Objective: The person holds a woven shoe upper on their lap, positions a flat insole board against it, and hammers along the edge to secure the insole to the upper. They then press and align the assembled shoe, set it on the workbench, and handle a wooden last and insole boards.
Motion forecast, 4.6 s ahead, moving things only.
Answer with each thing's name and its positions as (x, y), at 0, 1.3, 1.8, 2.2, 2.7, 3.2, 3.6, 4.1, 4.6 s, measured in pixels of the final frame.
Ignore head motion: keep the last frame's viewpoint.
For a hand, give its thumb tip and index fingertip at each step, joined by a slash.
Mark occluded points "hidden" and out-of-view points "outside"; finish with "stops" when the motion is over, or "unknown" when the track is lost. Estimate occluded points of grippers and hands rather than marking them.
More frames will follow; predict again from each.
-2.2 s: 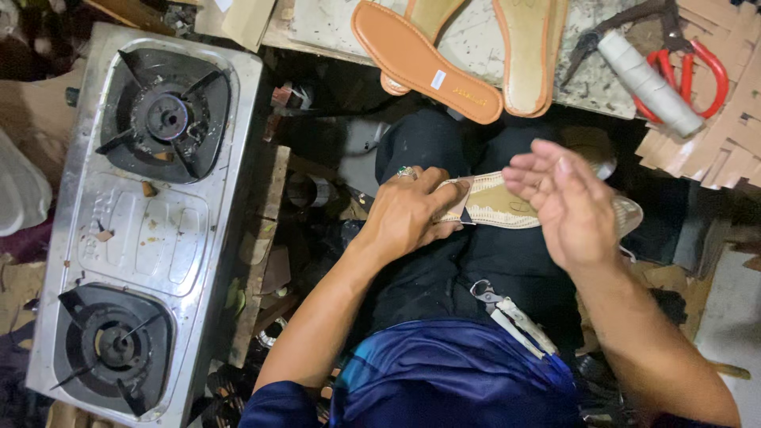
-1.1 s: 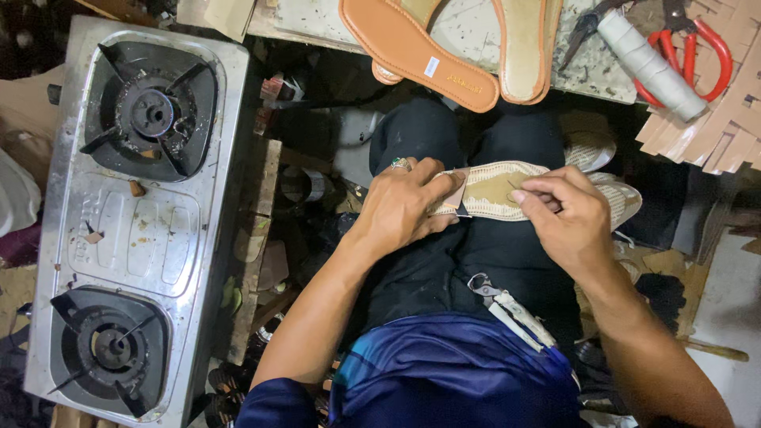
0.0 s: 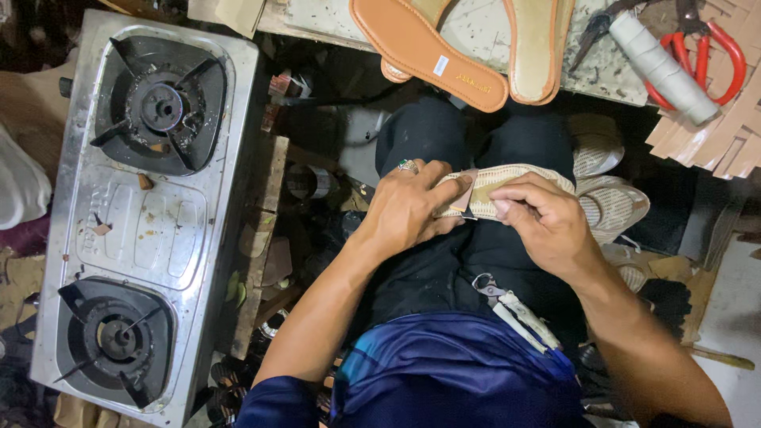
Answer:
cream woven shoe with strap: (493, 193) (484, 182) (484, 177) (486, 174) (489, 170) stops
left hand: (449, 224)/(470, 179) (448, 218)/(464, 174) (447, 213)/(463, 170) (449, 214)/(466, 169) (450, 210)/(467, 165) (450, 209)/(468, 163) (450, 207)/(466, 162) stops
right hand: (501, 205)/(494, 198) (473, 189)/(476, 178) (472, 185)/(476, 179) (476, 182)/(482, 177) (464, 187)/(472, 176) (474, 181)/(479, 177) (470, 177)/(477, 177) (467, 178)/(475, 175) (460, 180)/(468, 174)

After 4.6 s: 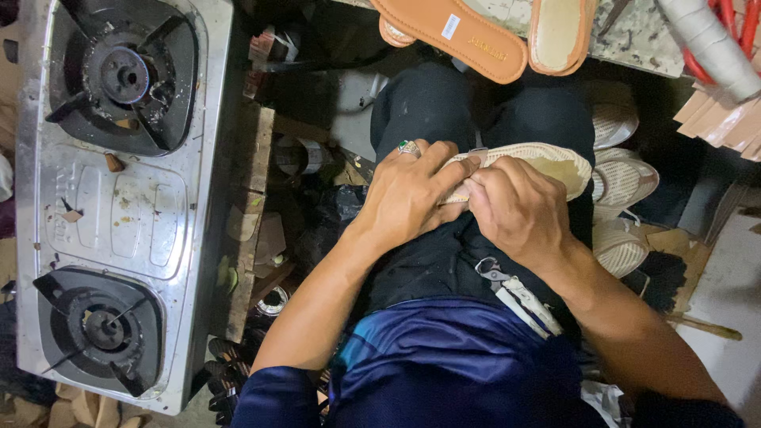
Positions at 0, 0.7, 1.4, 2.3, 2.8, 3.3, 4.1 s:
cream woven shoe with strap: (502, 170) (504, 181) (503, 184) (518, 180) (513, 185) (508, 187) (498, 184)
hammer with white wrapped handle: (702, 26) (702, 26) (702, 26) (585, 226) (577, 266) (598, 293) (553, 252)
left hand: (458, 208)/(479, 162) (463, 218)/(479, 174) (455, 218)/(472, 169) (466, 215)/(480, 167) (463, 221)/(478, 172) (459, 220)/(476, 172) (460, 214)/(445, 155)
right hand: (472, 185)/(480, 180) (470, 197)/(480, 194) (663, 95)/(682, 77) (568, 248)/(571, 224) (544, 287)/(550, 244) (554, 295)/(570, 263) (529, 271)/(532, 242)

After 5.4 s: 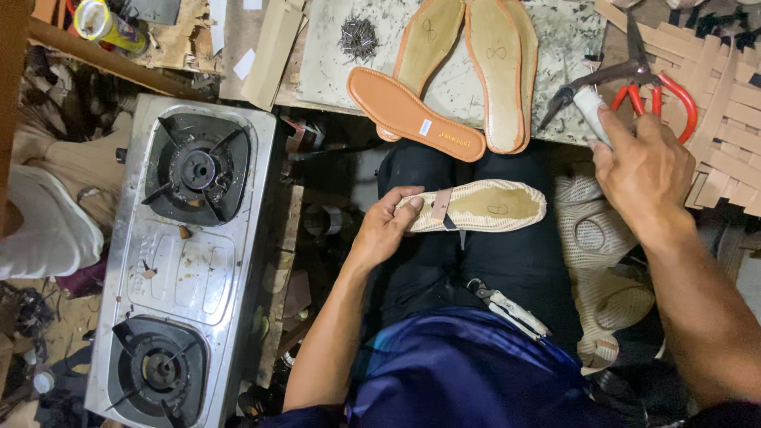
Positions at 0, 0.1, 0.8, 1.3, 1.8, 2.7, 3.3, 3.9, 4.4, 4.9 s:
cream woven shoe with strap: (471, 207) (471, 209) (480, 220) (495, 230) (487, 232) (460, 212) (431, 207) (449, 220) (449, 207) (432, 200)
pincers with white handles: (504, 307) (504, 307) (509, 314) (496, 300) (498, 296) (440, 123) (439, 17) (508, 50) stops
left hand: (416, 202)/(422, 195) (418, 203)/(424, 195) (443, 235)/(431, 207) (460, 260)/(462, 230) (457, 267)/(457, 238) (422, 218)/(413, 198) (395, 218)/(385, 197) (412, 262)/(410, 241) (404, 224)/(399, 198) (404, 206)/(398, 189)
right hand: (596, 147)/(603, 116) (594, 149)/(605, 121) (504, 321)/(496, 286) (491, 310)/(480, 310) (488, 304)/(481, 307) (450, 136)/(443, 118) (441, 37)/outside (517, 101)/(532, 71) (557, 144)/(575, 118) (441, 195)/(442, 170)

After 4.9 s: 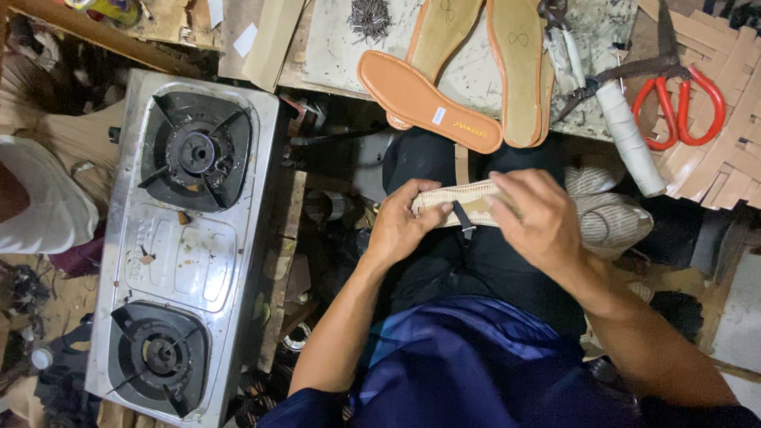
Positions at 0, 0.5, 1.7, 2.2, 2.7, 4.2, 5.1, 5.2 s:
cream woven shoe with strap: (478, 204) (480, 219) (518, 268) (509, 251) (490, 259) (458, 222) (462, 203) (462, 205)
left hand: (447, 208)/(438, 190) (463, 246)/(448, 222) (495, 311)/(506, 295) (422, 241)/(410, 219) (428, 244)/(417, 225) (428, 223)/(425, 200) (431, 198)/(428, 180) (432, 198)/(429, 180)
right hand: (490, 200)/(494, 176) (499, 191)/(502, 169) (466, 243)/(453, 257) (480, 305)/(447, 269) (517, 228)/(490, 205) (446, 209)/(441, 202) (447, 208)/(444, 201) (451, 203)/(447, 198)

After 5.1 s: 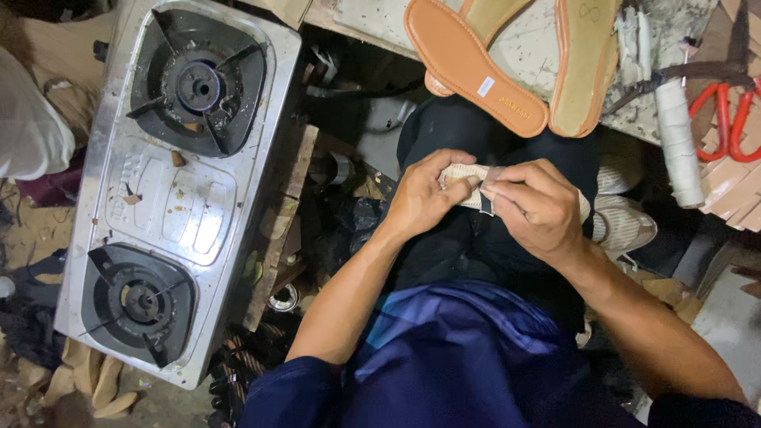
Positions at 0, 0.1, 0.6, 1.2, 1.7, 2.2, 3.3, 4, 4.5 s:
hammer with white wrapped handle: (677, 126) (677, 126) (677, 126) (677, 126) (677, 126) (669, 124) (530, 222) (600, 307) (653, 158)
left hand: (471, 181)/(469, 161) (472, 182)/(470, 161) (470, 181)/(468, 161) (467, 199)/(464, 165) (462, 199)/(462, 165) (468, 183)/(466, 152) (467, 183)/(465, 151) (458, 161)/(459, 149) (448, 171)/(451, 158)
right hand: (490, 196)/(489, 188) (495, 191)/(493, 184) (482, 199)/(482, 192) (475, 208)/(480, 196) (589, 159)/(603, 149) (662, 150)/(690, 104) (512, 231)/(520, 216) (553, 280)/(548, 269) (625, 173)/(656, 151)

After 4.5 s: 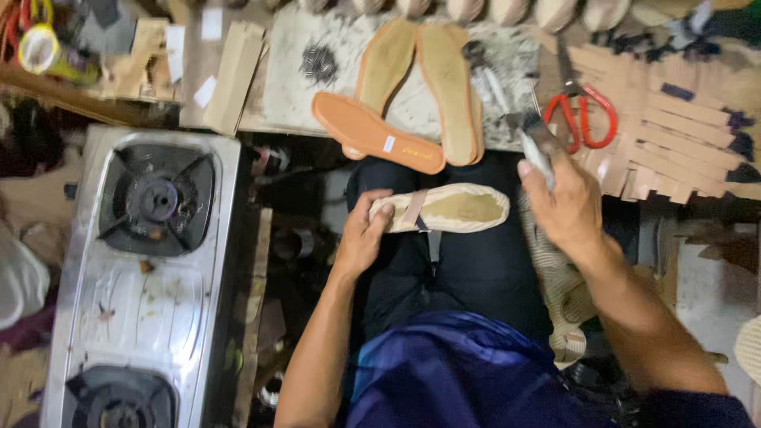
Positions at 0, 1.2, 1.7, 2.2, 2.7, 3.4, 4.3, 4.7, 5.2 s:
hammer with white wrapped handle: (537, 155) (521, 115) stops
red-handled scissors: (574, 95) (576, 92) (502, 206) (481, 208) (484, 204) (475, 208) (477, 211) (471, 217) (469, 218)
left hand: (388, 208)/(390, 197) (388, 199)/(389, 190) (389, 186)/(393, 181) (389, 187)/(394, 183) (392, 186)/(395, 182) (389, 187)/(394, 182) (383, 186)/(393, 185) stops
right hand: (522, 171)/(539, 149) (568, 122)/(588, 77) (500, 233)/(516, 210) (486, 233)/(497, 195) (497, 230)/(497, 194) (481, 232)/(496, 201) (480, 234)/(495, 203) (474, 238)/(495, 211) (474, 236)/(491, 210)

